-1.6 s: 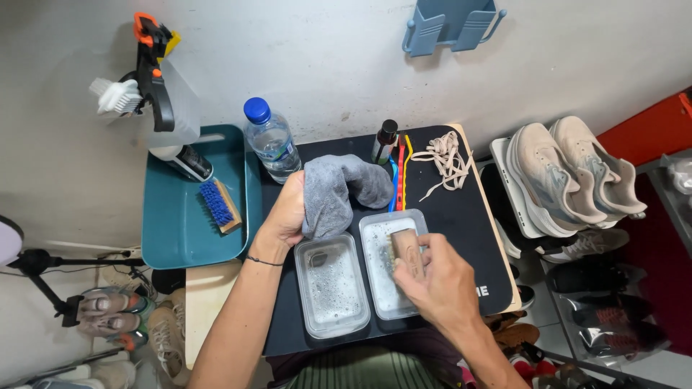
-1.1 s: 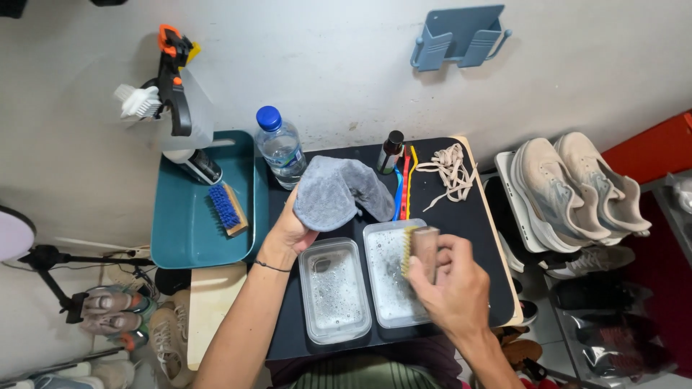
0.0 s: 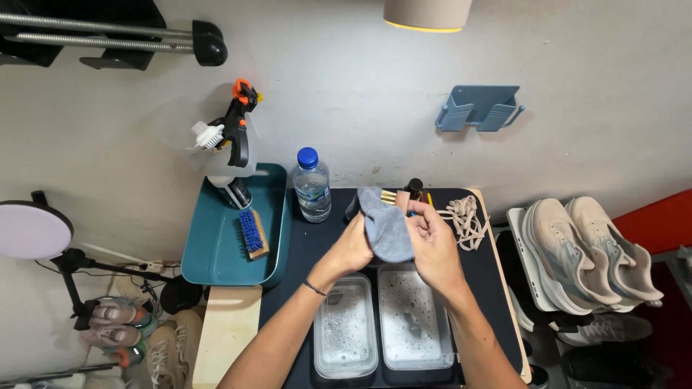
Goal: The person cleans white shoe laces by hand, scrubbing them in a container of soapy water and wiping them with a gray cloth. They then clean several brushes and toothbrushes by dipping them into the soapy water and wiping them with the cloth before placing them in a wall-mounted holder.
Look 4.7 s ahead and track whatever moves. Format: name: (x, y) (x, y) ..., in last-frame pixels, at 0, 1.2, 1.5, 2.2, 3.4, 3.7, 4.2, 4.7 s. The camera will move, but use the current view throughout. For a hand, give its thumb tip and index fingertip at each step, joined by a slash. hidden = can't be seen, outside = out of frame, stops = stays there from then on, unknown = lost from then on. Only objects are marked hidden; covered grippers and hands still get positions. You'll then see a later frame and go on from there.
gray cloth: (383, 225) (373, 206) (369, 212) (377, 218) (369, 211) (369, 212) (381, 205) (375, 215)
wooden brush with yellow bristles: (398, 203) (410, 206) (406, 212) (394, 209) (406, 197) (427, 191) (410, 202) (421, 202)
left hand: (386, 208)/(395, 212) (364, 182)/(368, 194) (372, 192)/(377, 185) (375, 189)/(375, 191) (387, 203)/(378, 193) (379, 205)/(372, 194) (383, 199)/(391, 210) (389, 202)/(378, 202)
right hand: (402, 220)/(402, 207) (424, 208)/(424, 191) (419, 210)/(416, 190) (404, 206)/(408, 188) (410, 200)/(420, 191) (436, 199)/(445, 185) (413, 211)/(421, 188) (424, 214)/(440, 192)

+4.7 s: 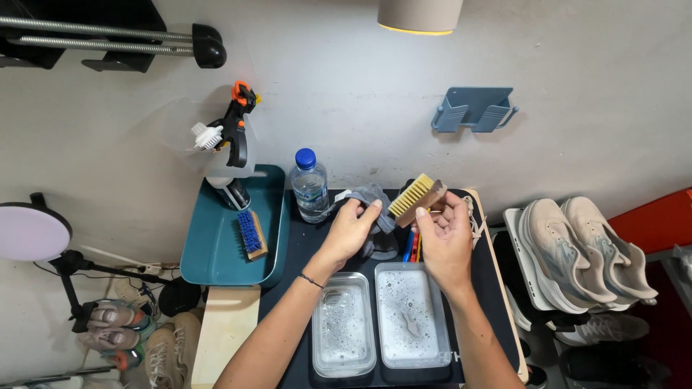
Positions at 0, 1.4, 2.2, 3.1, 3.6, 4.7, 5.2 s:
gray cloth: (373, 214) (342, 213) stops
wooden brush with yellow bristles: (417, 200) (221, 238) hidden (228, 236) stops
yellow-handled detail brush: (419, 249) (419, 249) (419, 249) (419, 249) (419, 249) (427, 203) (428, 203)
red-handled wire brush: (414, 246) (414, 246) (414, 246) (414, 246) (414, 246) (421, 205) (424, 207)
blue toothbrush: (409, 245) (409, 245) (409, 245) (409, 245) (409, 245) (415, 215) (421, 215)
left hand: (387, 201)/(376, 201) (230, 265)/(218, 219) (246, 251)/(246, 231) (303, 228)/(289, 246) (386, 245)/(389, 239) (384, 239)/(384, 238) (378, 235)/(379, 237)
right hand: (421, 211)/(437, 190) (291, 275)/(287, 268) (307, 271)/(303, 268) (358, 256)/(360, 261) (427, 231)/(423, 226) (412, 230)/(430, 218) (424, 229)/(430, 221)

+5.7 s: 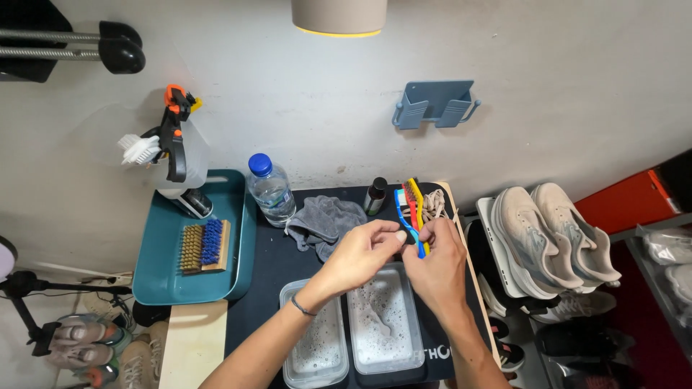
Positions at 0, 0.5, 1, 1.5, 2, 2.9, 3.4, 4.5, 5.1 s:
yellow-handled detail brush: (419, 214) (360, 222) (346, 216) (344, 214) (324, 225) (324, 215) (314, 205) (385, 306) (391, 299)
red-handled wire brush: (413, 213) (349, 208) (328, 217) (325, 215) (300, 227) (297, 223) (269, 215) (329, 259) (382, 243)
blue toothbrush: (408, 225) (338, 221) (321, 234) (318, 248) (290, 245) (293, 233) (257, 196) (325, 258) (374, 236)
left hand: (403, 237)/(399, 233) (353, 218)/(364, 213) (342, 223)/(346, 215) (331, 219)/(338, 214) (298, 215)/(326, 212) (297, 228)/(330, 219) (302, 224)/(325, 216) (334, 269)/(341, 276) (366, 245)/(367, 241)
right hand: (417, 247)/(425, 240) (358, 256)/(355, 244) (348, 248)/(351, 231) (346, 236)/(347, 240) (323, 246)/(324, 244) (319, 248)/(324, 238) (314, 250)/(316, 241) (401, 325)/(397, 312) (404, 324)/(404, 308)

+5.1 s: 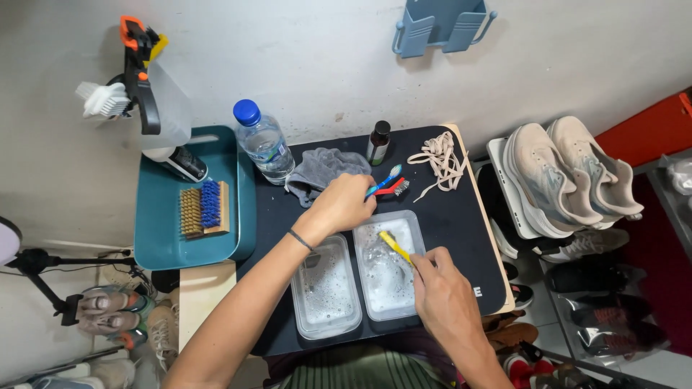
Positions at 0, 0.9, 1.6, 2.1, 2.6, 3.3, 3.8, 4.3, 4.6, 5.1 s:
gray cloth: (322, 172) (337, 176) (335, 178) (332, 177) (328, 183) (338, 183) (334, 181) (329, 183) (324, 179) (331, 179)
yellow-handled detail brush: (400, 251) (393, 257) (402, 247) (398, 254) (360, 198) (332, 194) (332, 189) (340, 190) (353, 187) (322, 182)
red-handled wire brush: (387, 191) (375, 198) stops
blue toothbrush: (378, 186) (407, 206) stops
left hand: (370, 197)/(372, 193) (332, 203)/(328, 195) (321, 166)/(307, 186) (323, 171)/(297, 201) (307, 198)/(332, 197) (307, 176)/(318, 186) (307, 163)/(306, 180) (308, 164)/(306, 182) (302, 164)/(311, 177) (316, 175)/(321, 158)
right hand: (414, 273)/(414, 258) (415, 277)/(406, 263) (427, 276)/(418, 253) (423, 282)/(415, 259) (377, 223)/(367, 198) (351, 222)/(339, 193) (347, 213)/(338, 186) (353, 209)/(347, 191) (361, 209)/(358, 197) (334, 217)/(325, 201)

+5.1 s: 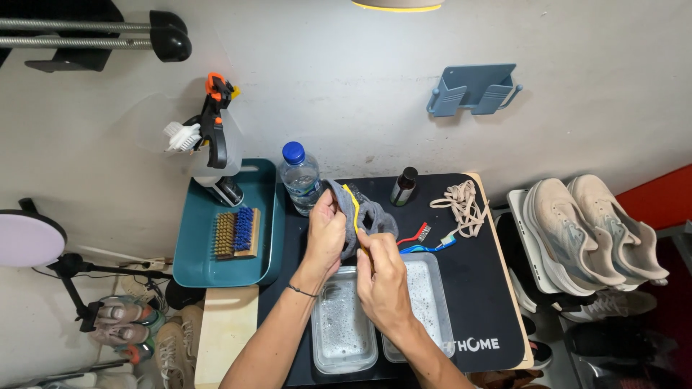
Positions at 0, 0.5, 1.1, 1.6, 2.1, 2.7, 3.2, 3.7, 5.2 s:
gray cloth: (359, 214) (363, 211) (360, 212) (349, 218) (355, 226) (349, 236) (326, 243) (332, 250) (376, 220)
yellow-handled detail brush: (356, 218) (355, 213) (356, 215) (366, 215) (384, 185) (302, 153) (185, 110) stops
left hand: (348, 210)/(355, 195) (346, 200)/(334, 227) (350, 209)/(333, 235) (362, 227)/(368, 233) (353, 222)/(362, 219) (325, 239)/(342, 230) (316, 257)/(325, 229) (320, 253)/(331, 226) (358, 205)/(367, 193)
right hand: (364, 252)/(357, 236) (363, 244)/(354, 223) (357, 240)/(356, 236) (357, 201)/(363, 211) (378, 170)/(375, 172) (296, 162)/(298, 129) (165, 109)/(164, 88) (195, 124)/(171, 107) (455, 243)/(457, 249)

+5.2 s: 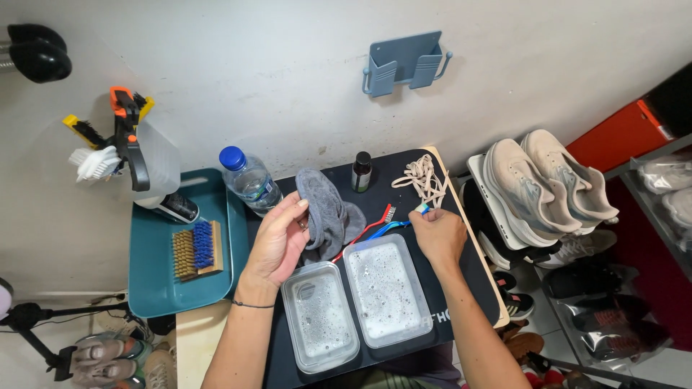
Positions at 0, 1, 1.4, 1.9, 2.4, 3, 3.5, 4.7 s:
gray cloth: (328, 214) (328, 223) (321, 219) (317, 217) (317, 217) (328, 227) (329, 229) (335, 226)
blue toothbrush: (398, 224) (409, 208) (392, 234) (407, 250) (404, 266) (389, 280) (390, 281) (421, 263)
left hand: (307, 201)/(315, 187) (316, 211)/(318, 193) (335, 228)/(339, 218) (359, 252)/(360, 249) (348, 239)/(353, 226) (317, 238)/(322, 220) (324, 242)/(333, 234) (334, 232)/(334, 204)
right hand: (417, 220)/(421, 225) (415, 216)/(410, 203) (407, 246)/(388, 219) (375, 253)/(375, 244) (429, 279)/(418, 262) (409, 294)/(404, 280) (406, 296)/(404, 286) (440, 268)/(431, 262)

